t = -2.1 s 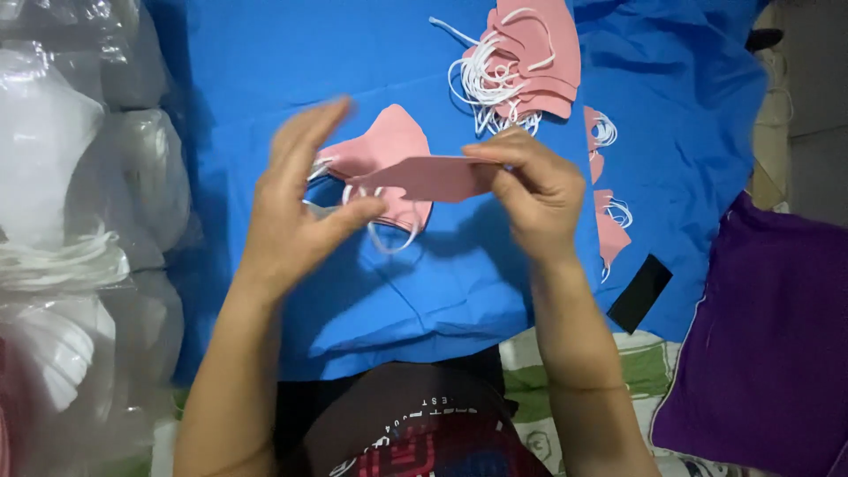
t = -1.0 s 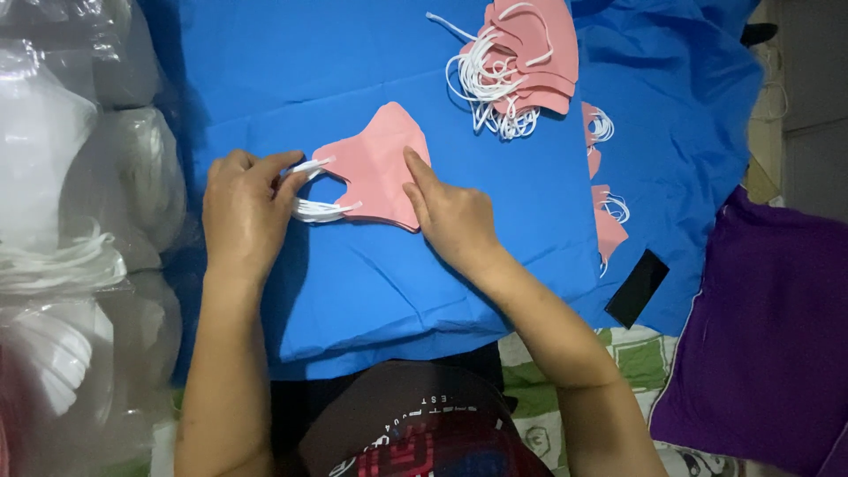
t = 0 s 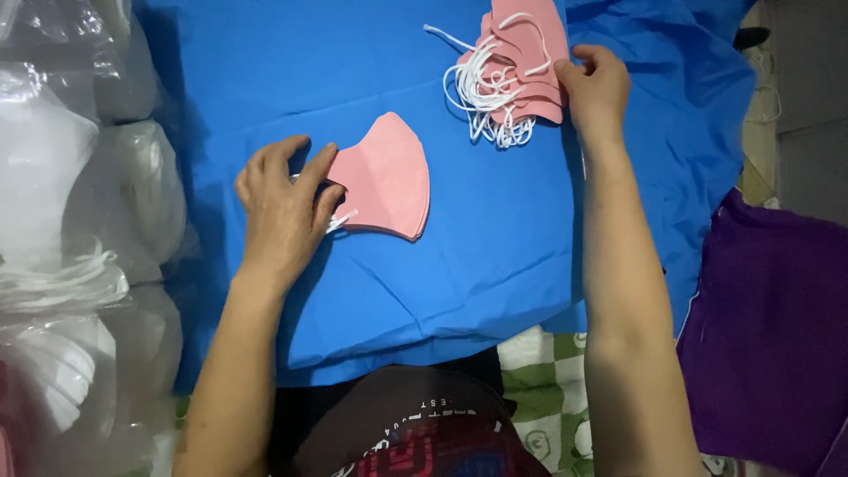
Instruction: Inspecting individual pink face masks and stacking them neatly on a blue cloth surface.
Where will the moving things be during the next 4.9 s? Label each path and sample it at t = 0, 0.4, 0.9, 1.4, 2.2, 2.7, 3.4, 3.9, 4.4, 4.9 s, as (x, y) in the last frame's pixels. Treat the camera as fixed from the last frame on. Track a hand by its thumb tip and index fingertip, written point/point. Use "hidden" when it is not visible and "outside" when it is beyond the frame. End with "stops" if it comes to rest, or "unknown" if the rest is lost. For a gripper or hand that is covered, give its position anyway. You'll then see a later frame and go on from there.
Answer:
pink face mask: (530, 40) (533, 39) (540, 39) (415, 164) (373, 176) (378, 178) (378, 178) (378, 178) hidden hidden
pink face mask: hidden hidden hidden (521, 55) (521, 55) (521, 55) (528, 49) (538, 64) (413, 172) (373, 181)
left hand: (343, 191)/(335, 151) (342, 194)/(334, 154) (344, 197)/(336, 156) (378, 242)/(355, 179) (303, 197)/(288, 164) (312, 193)/(298, 166) (323, 192)/(298, 157) (322, 189)/(286, 142) (339, 208)/(330, 160) (296, 186)/(291, 162)
right hand: (562, 64)/(577, 52) (553, 64)/(574, 49) (591, 51)/(588, 50) (488, 191)/(508, 126) (417, 198)/(411, 161) (479, 159)/(481, 132) (540, 79)/(564, 43) (550, 89)/(584, 20) (447, 194)/(441, 147) (413, 177)/(406, 141)

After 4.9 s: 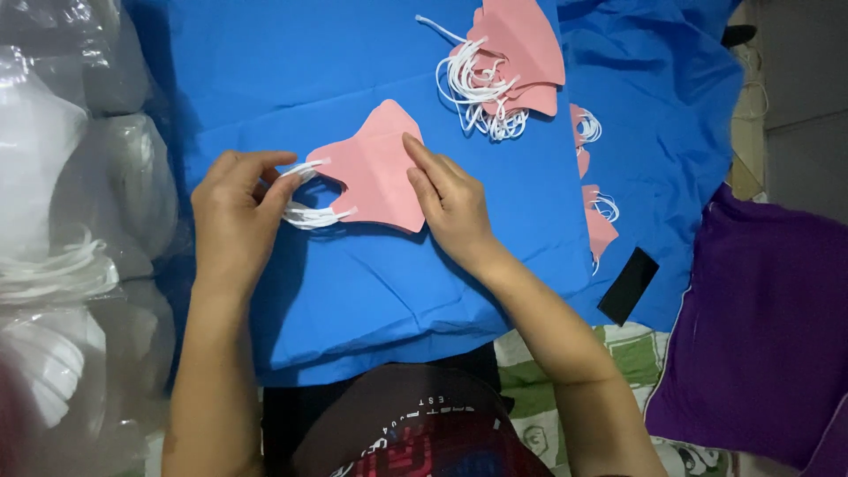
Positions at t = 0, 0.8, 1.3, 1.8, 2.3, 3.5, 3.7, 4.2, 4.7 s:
pink face mask: (521, 42) (521, 42) (521, 42) (527, 41) (535, 33) (468, 172) (414, 181) (388, 165) (381, 167)
left hand: (297, 178)/(292, 154) (312, 172)/(276, 142) (297, 162)/(269, 136) (301, 162)/(269, 138) (308, 165)/(272, 139) (400, 210)/(387, 156) (332, 195)/(329, 171) (302, 176)/(302, 156) (296, 184)/(297, 158)
right hand: (414, 170)/(407, 134) (512, 105)/(520, 78) (541, 73)/(566, 38) (543, 73)/(570, 34) (546, 72)/(577, 18) (490, 200)/(504, 161) (451, 205)/(473, 141) (425, 187)/(424, 139) (411, 196)/(414, 151)

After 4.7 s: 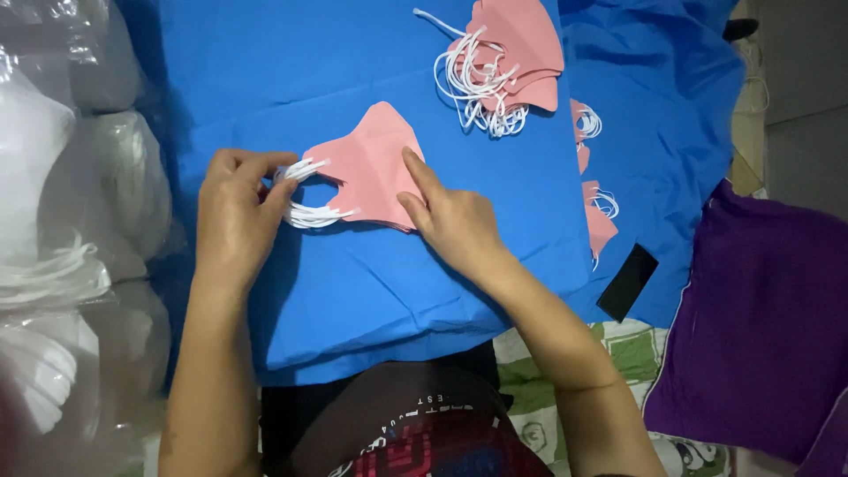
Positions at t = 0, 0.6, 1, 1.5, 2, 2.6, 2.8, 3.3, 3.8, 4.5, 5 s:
pink face mask: (521, 37) (521, 37) (521, 37) (521, 37) (515, 25) (525, 21) (534, 16) (484, 111) (420, 178) (392, 215) (383, 180)
left hand: (290, 185)/(290, 160) (297, 179)/(282, 155) (298, 182)/(281, 158) (299, 183)/(280, 158) (299, 184)/(281, 158) (300, 185)/(280, 159) (298, 185)/(279, 159) (419, 177)/(381, 134) (323, 161)/(330, 161) (337, 197)/(340, 201) (288, 179)/(280, 182)
right hand: (405, 196)/(407, 151) (502, 51)/(501, 45) (762, 115)/(821, 57) (536, 63)/(552, 39) (525, 61)/(552, 21) (544, 38)/(556, 16) (569, 15)/(573, 9) (533, 106)/(547, 87) (469, 172)/(481, 162) (445, 204)/(459, 187) (439, 181)/(448, 133)

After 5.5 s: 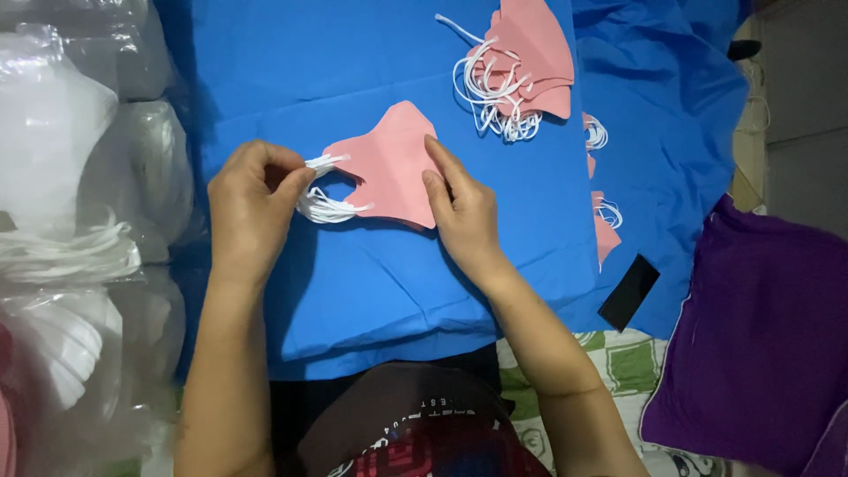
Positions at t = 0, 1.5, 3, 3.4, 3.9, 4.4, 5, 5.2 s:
pink face mask: (534, 41) (540, 45) (402, 153) stops
pink face mask: hidden hidden (540, 39) (540, 39) (540, 39) (537, 39) (562, 30) (613, 18)
left hand: (311, 176)/(299, 170) (356, 176)/(340, 135) (324, 174)/(317, 156) (317, 178)/(308, 153) (332, 173)/(300, 133) stops
right hand: (429, 175)/(429, 138) (561, 57)/(578, 33) (442, 172)/(431, 139) (435, 177)/(428, 146) (571, 80)/(576, 59) (560, 60)/(579, 37) (607, 37)/(603, 34) (656, 23)/(656, 19)

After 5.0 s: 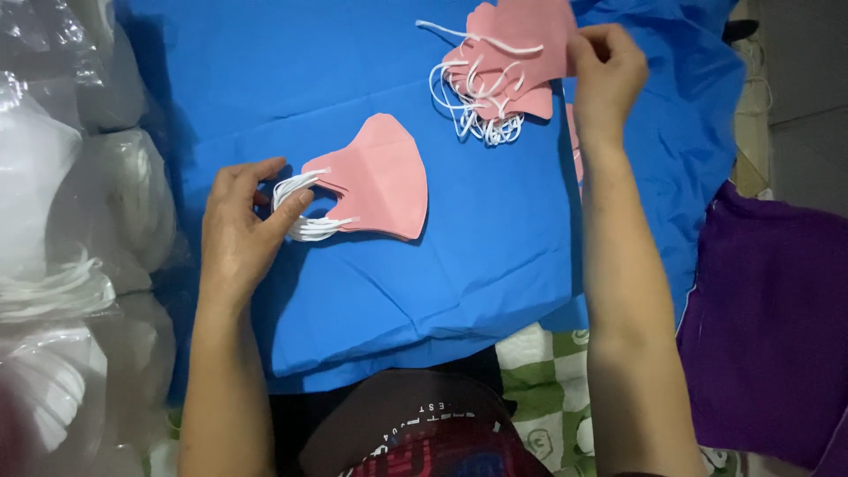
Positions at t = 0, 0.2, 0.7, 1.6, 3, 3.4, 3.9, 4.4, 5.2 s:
pink face mask: (530, 37) (578, 24) (545, 79) (372, 171) stops
pink face mask: hidden (512, 67) (512, 67) (512, 67) (512, 67) (512, 67) (509, 62) (544, 74) (423, 238)
loose white elastic string: (477, 37) (477, 37) (477, 37) (477, 37) (661, 97) (644, 132) (614, 192) stops
left hand: (311, 195)/(280, 165) (310, 194)/(277, 164) (365, 191)/(313, 107) (289, 188)/(286, 160) (288, 185)/(273, 158) (296, 180)/(278, 154) (297, 186)/(278, 158) (300, 188)/(279, 156) (341, 216)/(344, 197)
right hand: (579, 40)/(575, 37) (625, 24)/(625, 20) (607, 92)/(658, 28) (425, 194)/(411, 163) (666, 131)/(664, 129) (606, 135)/(616, 126) (518, 93)/(541, 73) (572, 98)/(585, 58) (506, 193)/(479, 192)

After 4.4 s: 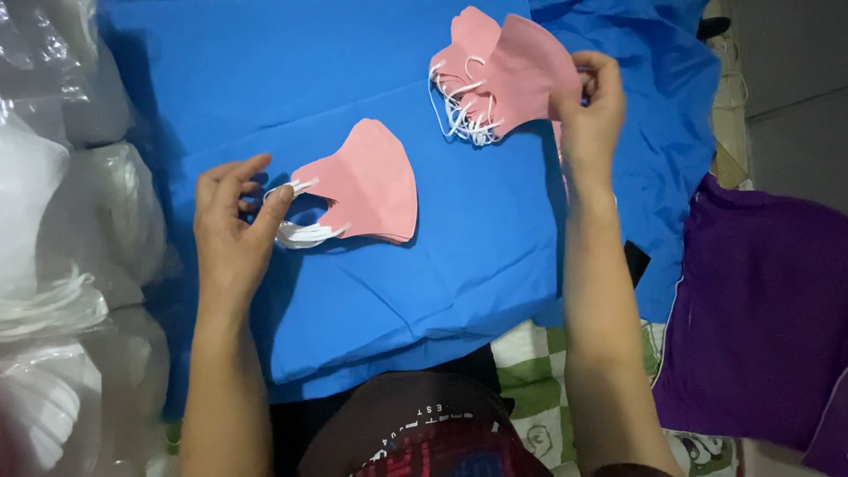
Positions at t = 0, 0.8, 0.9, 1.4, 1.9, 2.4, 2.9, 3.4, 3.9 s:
pink face mask: (529, 74) (419, 233) (393, 206) (358, 181) (367, 185) (367, 185) (367, 185) (367, 185) hidden
pink face mask: (468, 48) (468, 48) (468, 48) (468, 48) (468, 48) (487, 58) (502, 52) (442, 136) (364, 181)
left hand: (291, 192)/(268, 160) (332, 219)/(334, 200) (307, 205)/(305, 184) (288, 204)/(278, 174) (290, 207)/(276, 170) (298, 194)/(273, 165) (303, 195)/(270, 160) (374, 203)/(369, 159) (289, 179)/(282, 162)
right hand: (558, 97)/(570, 58) (495, 192)/(469, 191) (463, 181)/(443, 171) (402, 163)/(401, 126) (442, 127)/(446, 103) (501, 85)/(521, 55) (544, 59)/(544, 58) (503, 157)/(522, 116) (413, 199)/(406, 159)

